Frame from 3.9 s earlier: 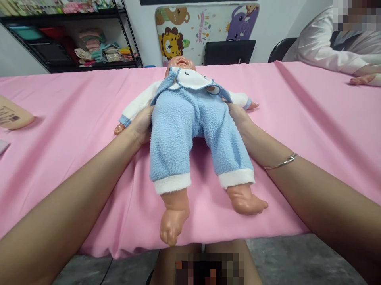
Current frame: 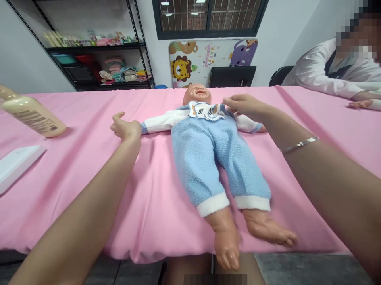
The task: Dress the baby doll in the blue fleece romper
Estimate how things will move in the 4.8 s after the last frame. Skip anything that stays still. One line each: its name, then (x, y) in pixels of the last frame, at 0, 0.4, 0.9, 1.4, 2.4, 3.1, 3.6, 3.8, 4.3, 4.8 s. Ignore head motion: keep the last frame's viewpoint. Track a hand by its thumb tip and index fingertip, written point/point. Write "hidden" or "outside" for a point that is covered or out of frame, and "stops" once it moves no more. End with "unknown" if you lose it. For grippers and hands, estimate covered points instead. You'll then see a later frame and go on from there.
blue fleece romper: (211, 149) (203, 156) (202, 156) (204, 155) (202, 153) (203, 151) (208, 155) (207, 158) (209, 161) (203, 154)
right hand: (218, 101)/(224, 110) (220, 133)/(225, 134) (234, 127)/(240, 110) unknown

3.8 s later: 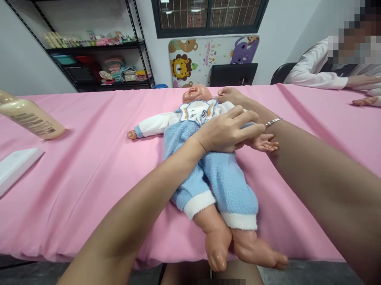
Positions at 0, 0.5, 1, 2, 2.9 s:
baby doll in white top: (199, 133) (201, 132) (201, 135) (200, 135) (201, 125)
blue fleece romper: (205, 160) (207, 162) (201, 156) (202, 153) (203, 144)
left hand: (243, 136)/(259, 133) (237, 142)/(245, 143) (198, 124)/(199, 111) (180, 122)/(174, 126) (177, 136)/(176, 127)
right hand: (207, 100)/(220, 97) (217, 121)/(212, 111) (245, 140)/(228, 121) (212, 119)/(224, 130) (225, 118)/(224, 116)

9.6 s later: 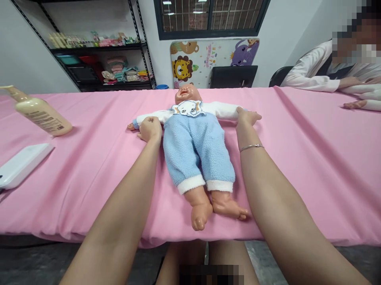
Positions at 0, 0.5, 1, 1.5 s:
left hand: (154, 120)/(157, 121) (159, 122)/(161, 122) (176, 119)/(170, 126) (173, 124)/(169, 117)

